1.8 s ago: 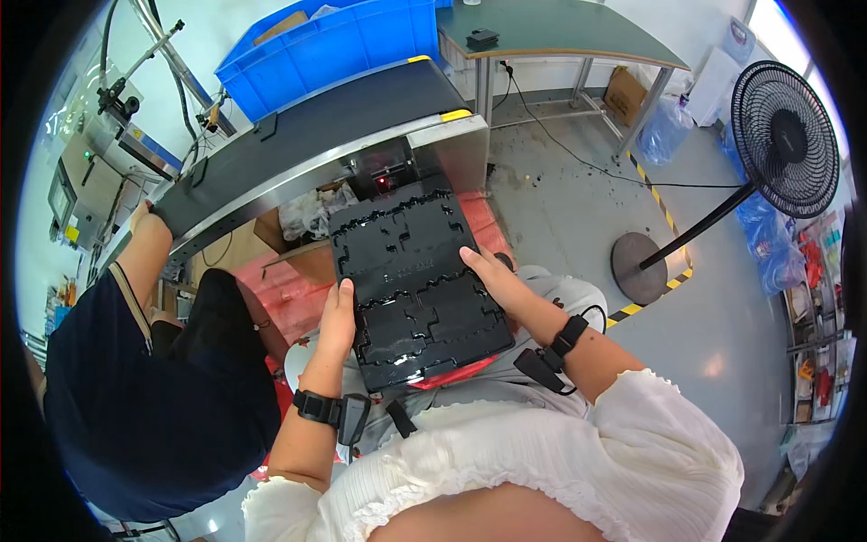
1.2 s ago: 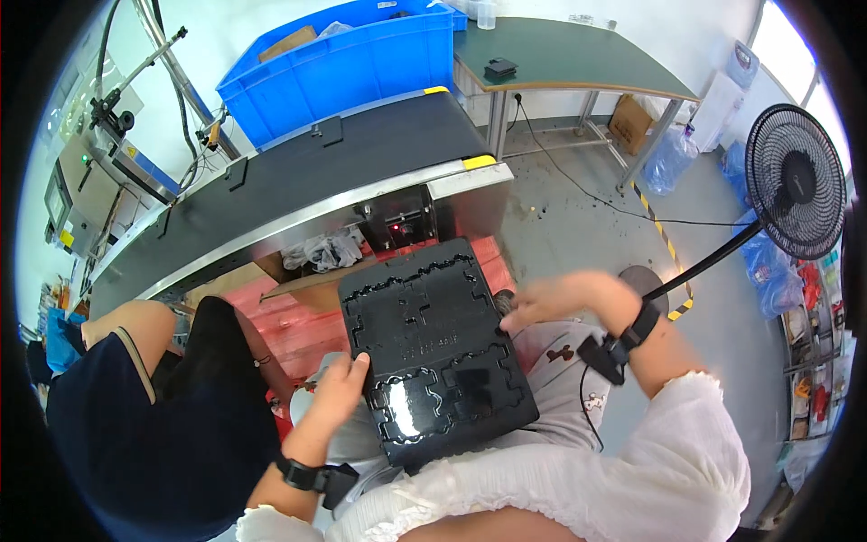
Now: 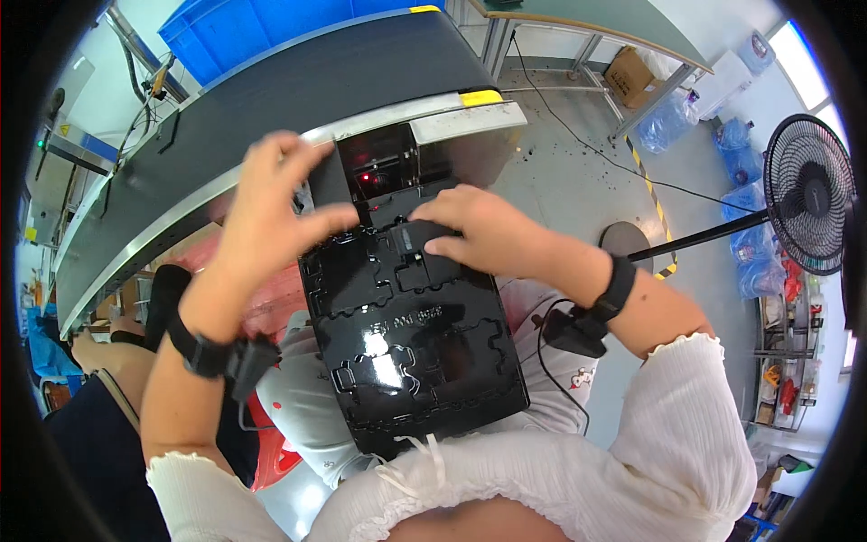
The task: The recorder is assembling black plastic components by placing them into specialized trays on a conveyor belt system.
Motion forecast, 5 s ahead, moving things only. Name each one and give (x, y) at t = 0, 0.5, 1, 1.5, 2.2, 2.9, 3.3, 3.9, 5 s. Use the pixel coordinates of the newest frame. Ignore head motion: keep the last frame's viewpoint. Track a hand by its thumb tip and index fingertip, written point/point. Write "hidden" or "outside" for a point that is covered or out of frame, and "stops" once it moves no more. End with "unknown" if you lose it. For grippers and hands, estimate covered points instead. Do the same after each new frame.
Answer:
black molded plastic tray: hidden hidden (60, 340) (60, 340) (60, 340) (60, 340) (60, 340) (254, 162) (413, 327)
small flat black component: (431, 247) (451, 242) (434, 248) (434, 248) (434, 248) (434, 248) hidden hidden hidden
small flat black component: (327, 183) (350, 277) (357, 273) (348, 274) (348, 274) (348, 274) (348, 274) (348, 274) hidden
small flat black component: (167, 131) (167, 131) (167, 131) (310, 40) (473, 359) (469, 363) (469, 356) (469, 356) hidden
small flat black component: (103, 199) (103, 199) (103, 199) (103, 199) (250, 84) (391, 393) (390, 391) (385, 378) hidden
left hand: (341, 217)/(326, 143) (375, 309)/(353, 255) (382, 309)/(346, 250) (176, 114)/(163, 94) (277, 80)/(254, 69) (409, 419)/(388, 362) (403, 401)/(382, 362) (377, 408)/(343, 359) (328, 322)/(331, 310)
right hand: (426, 251)/(416, 224) (438, 287)/(443, 254) (291, 46)/(293, 40) (350, 53)/(346, 15) (486, 377)/(466, 346) (467, 373)/(461, 351) (362, 239)/(357, 219) (338, 198)/(308, 179) (453, 280)/(442, 248)

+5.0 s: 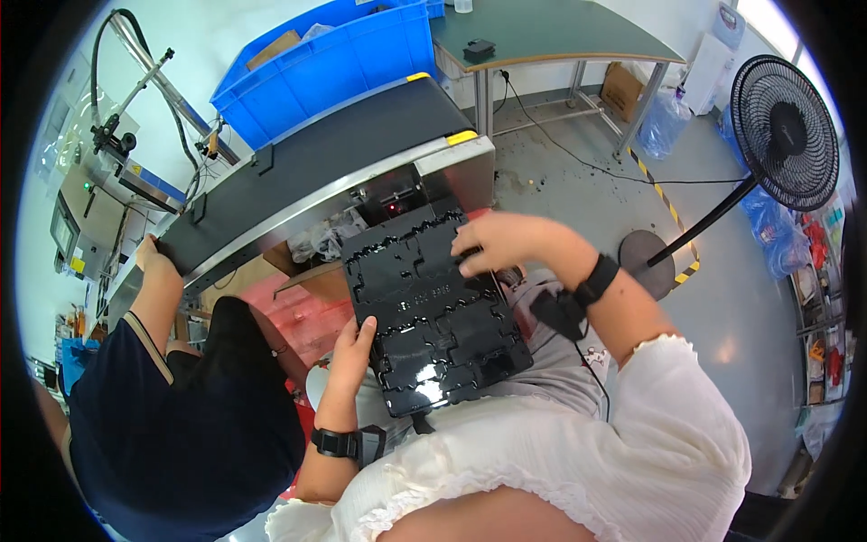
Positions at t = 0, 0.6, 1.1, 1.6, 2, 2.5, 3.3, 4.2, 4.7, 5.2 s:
black molded plastic tray: (433, 309) (415, 314) (432, 307) (432, 307) (432, 307) (432, 307) (434, 310) (432, 304) (437, 307) (433, 301)
small flat black component: (263, 159) (318, 132) (366, 135) (443, 244) stops
small flat black component: (198, 209) (198, 209) (256, 178) (310, 155) (387, 277) (384, 266) hidden (378, 266) stops
small flat black component: hidden (263, 147) (263, 147) (263, 147) (263, 147) (263, 147) (356, 242) (407, 351) stops
small flat black component: hidden hidden hidden hidden hidden hidden hidden (260, 189) (331, 153) (453, 311)
left hand: (371, 319)/(374, 313) (384, 332)/(379, 322) (269, 137)/(250, 119) (330, 155)/(308, 142) (404, 304)/(385, 261) (399, 283)/(382, 254) (370, 309)/(349, 281) (418, 363)/(357, 315) (424, 372)/(368, 326) (228, 251)/(249, 256)
right hand: (464, 273)/(456, 253) (325, 127)/(312, 105) (369, 141)/(362, 124) (452, 289)/(441, 251) (434, 240)/(432, 224) (331, 130)/(320, 112) (359, 229)/(362, 215) (338, 203)/(355, 198) (327, 158)/(337, 133) (453, 321)/(444, 299)

